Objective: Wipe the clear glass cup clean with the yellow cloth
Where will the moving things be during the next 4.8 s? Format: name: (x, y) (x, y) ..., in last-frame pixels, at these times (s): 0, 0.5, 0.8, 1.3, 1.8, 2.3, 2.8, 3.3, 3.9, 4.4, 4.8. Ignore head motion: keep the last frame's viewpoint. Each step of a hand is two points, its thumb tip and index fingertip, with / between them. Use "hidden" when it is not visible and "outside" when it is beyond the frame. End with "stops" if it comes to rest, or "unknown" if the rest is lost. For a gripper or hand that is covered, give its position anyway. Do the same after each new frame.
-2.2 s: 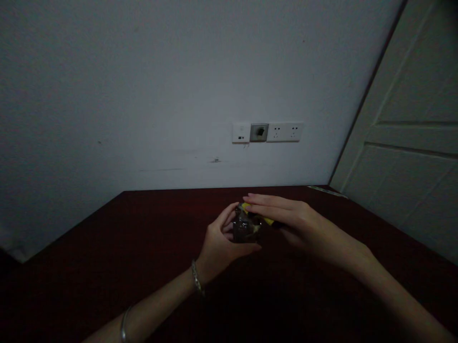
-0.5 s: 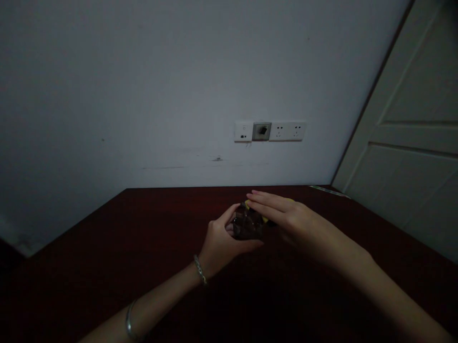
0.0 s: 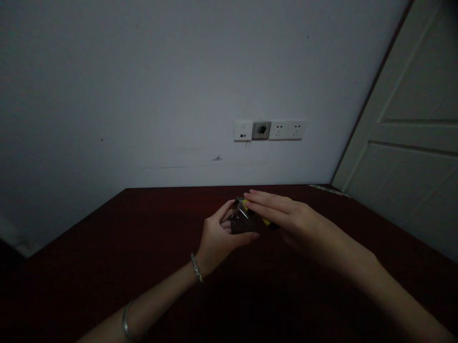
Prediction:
clear glass cup: (243, 218) (237, 215) (240, 216) (241, 215) (246, 219) (238, 211) (248, 209) (243, 211) (244, 218) (242, 220) (243, 221)
yellow cloth with black trim: (264, 220) (279, 206) (275, 210) (269, 228) (270, 214) (255, 212) (262, 211) (261, 213) (262, 216) (265, 213) (267, 215)
left hand: (257, 237)/(238, 200) (253, 236)/(235, 199) (256, 237)/(237, 199) (254, 233)/(238, 199) (259, 241)/(244, 204) (250, 218)/(245, 210) (253, 244)/(229, 189) (260, 235)/(239, 192) (261, 241)/(243, 201) (259, 242)/(239, 200) (261, 245)/(241, 201)
right hand: (279, 218)/(244, 206) (265, 232)/(235, 223) (280, 225)/(240, 215) (284, 226)/(241, 213) (262, 227)/(247, 192) (239, 237)/(244, 183) (246, 215)/(254, 181) (243, 220)/(252, 181) (255, 197)/(252, 182) (261, 203)/(247, 190) (260, 209)/(252, 196)

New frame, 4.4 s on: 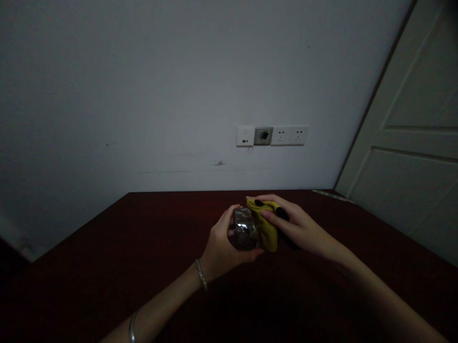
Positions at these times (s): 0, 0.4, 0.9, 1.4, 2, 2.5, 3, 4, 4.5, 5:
clear glass cup: (244, 229) (245, 230) (242, 228) (245, 232) (248, 235) (250, 237) (247, 235) (252, 243) (250, 238) (248, 241)
yellow cloth with black trim: (267, 223) (269, 225) (269, 227) (273, 225) (277, 222) (280, 225) (282, 230) (282, 229) (276, 232) (269, 249)
left hand: (261, 252)/(241, 208) (263, 255)/(243, 209) (260, 246)/(239, 206) (261, 255)/(241, 209) (264, 259)/(244, 211) (268, 265)/(247, 212) (265, 260)/(243, 209) (269, 271)/(248, 214) (262, 253)/(251, 212) (260, 254)/(253, 217)
right hand: (263, 212)/(249, 199) (263, 219)/(254, 205) (262, 231)/(249, 218) (266, 232)/(251, 219) (267, 225)/(254, 213) (270, 228)/(255, 218) (269, 237)/(254, 225) (271, 235)/(257, 224) (274, 232)/(249, 226) (274, 245)/(252, 244)

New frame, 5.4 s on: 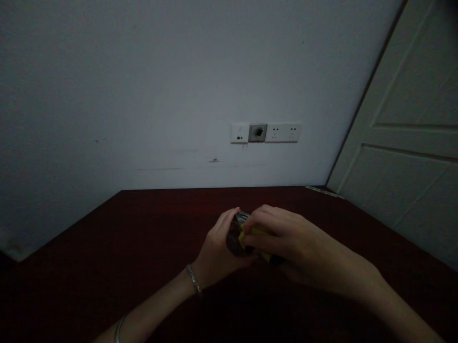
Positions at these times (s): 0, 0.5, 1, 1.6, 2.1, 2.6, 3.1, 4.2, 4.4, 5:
clear glass cup: (238, 235) (239, 232) (240, 233) (238, 232) (236, 232) (236, 230) (238, 231) (235, 222) (235, 221) (243, 218)
yellow cloth with black trim: (263, 251) (264, 227) (265, 225) (258, 233) (254, 247) (259, 240) (263, 228) (256, 225) (253, 221) (259, 217)
left hand: (253, 251)/(242, 211) (254, 253)/(236, 209) (257, 255)/(238, 210) (254, 248)/(237, 210) (251, 250)/(237, 211) (254, 250)/(236, 211) (256, 251)/(237, 209) (255, 240)/(243, 214) (254, 238)/(243, 215) (255, 260)/(231, 198)
right hand: (273, 248)/(245, 249) (260, 229)/(242, 221) (255, 224)/(242, 216) (259, 231)/(237, 226) (261, 246)/(233, 243) (260, 239)/(235, 236) (258, 230)/(240, 223) (247, 260)/(241, 196) (240, 253)/(241, 196) (238, 231)/(249, 187)

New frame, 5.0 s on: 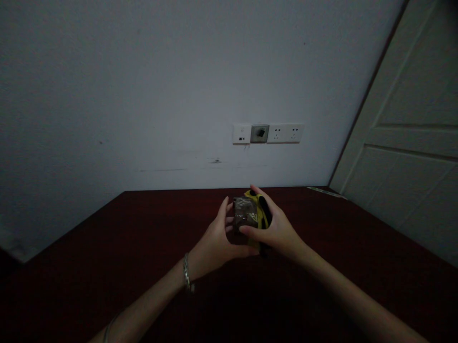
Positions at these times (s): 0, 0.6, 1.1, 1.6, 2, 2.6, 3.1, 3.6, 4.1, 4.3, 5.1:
clear glass cup: (245, 216) (242, 221) (245, 225) (244, 225) (245, 227) (247, 233) (250, 236) (243, 236) (245, 235) (237, 228) (235, 228)
yellow cloth with black trim: (261, 215) (260, 213) (267, 219) (269, 219) (269, 217) (271, 219) (268, 224) (264, 245) (262, 238) (264, 247) (263, 243)
left hand: (258, 258)/(233, 197) (256, 246)/(236, 204) (259, 249)/(239, 204) (260, 248)/(238, 203) (260, 248)/(238, 203) (260, 253)/(246, 207) (260, 252)/(250, 211) (258, 248)/(247, 210) (259, 248)/(249, 214) (256, 246)/(242, 208) (260, 246)/(250, 212)
right hand: (241, 229)/(251, 186) (244, 226)/(245, 190) (260, 207)/(247, 196) (262, 214)/(246, 196) (265, 222)/(246, 202) (265, 221)/(244, 207) (265, 220)/(245, 215) (272, 241)/(244, 241) (270, 239)/(247, 236) (263, 243)/(236, 239) (257, 250)/(234, 240)

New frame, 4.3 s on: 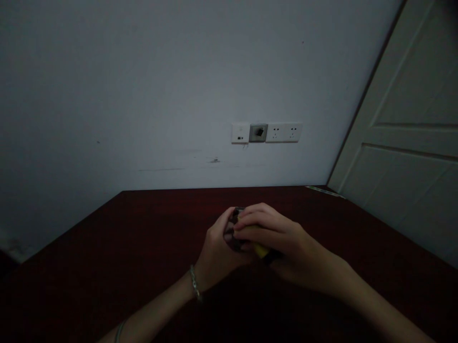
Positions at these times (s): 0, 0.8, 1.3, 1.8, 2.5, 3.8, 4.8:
clear glass cup: (235, 231) (233, 231) (243, 237) (247, 237) (247, 233) (239, 228) (245, 232)
yellow cloth with black trim: (262, 251) (261, 246) (267, 232) (271, 222) (274, 223) (263, 235) (268, 223)
left hand: (254, 248)/(240, 210) (258, 248)/(248, 214) (260, 255)/(247, 215) (261, 259)/(241, 211) (264, 255)/(252, 216) (256, 247)/(240, 210) (263, 256)/(243, 212)
right hand: (261, 246)/(234, 243) (255, 253)/(231, 244) (255, 231)/(238, 225) (256, 216)/(245, 213) (260, 221)/(247, 214) (265, 232)/(235, 221) (257, 213)/(243, 208)

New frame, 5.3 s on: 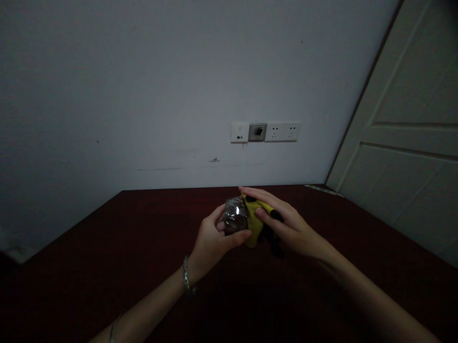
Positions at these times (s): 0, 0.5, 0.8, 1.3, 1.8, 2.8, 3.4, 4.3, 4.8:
clear glass cup: (235, 215) (236, 214) (236, 215) (247, 210) (242, 217) (242, 226) (244, 230) (244, 232) (240, 229)
yellow cloth with black trim: (258, 220) (253, 217) (253, 218) (265, 214) (260, 222) (258, 208) (258, 213) (259, 211) (254, 217)
left hand: (251, 233)/(240, 206) (250, 228)/(240, 208) (251, 228)/(242, 211) (255, 248)/(229, 199) (254, 247)/(232, 198) (257, 253)/(237, 202) (257, 257)/(239, 204) (258, 262)/(239, 204) (255, 253)/(238, 205)
right hand: (258, 212)/(242, 190) (243, 244)/(244, 187) (242, 237)/(241, 191) (250, 227)/(252, 179) (245, 235)/(243, 185) (248, 216)/(241, 193) (250, 219)/(238, 202) (253, 216)/(241, 201) (251, 222)/(237, 209)

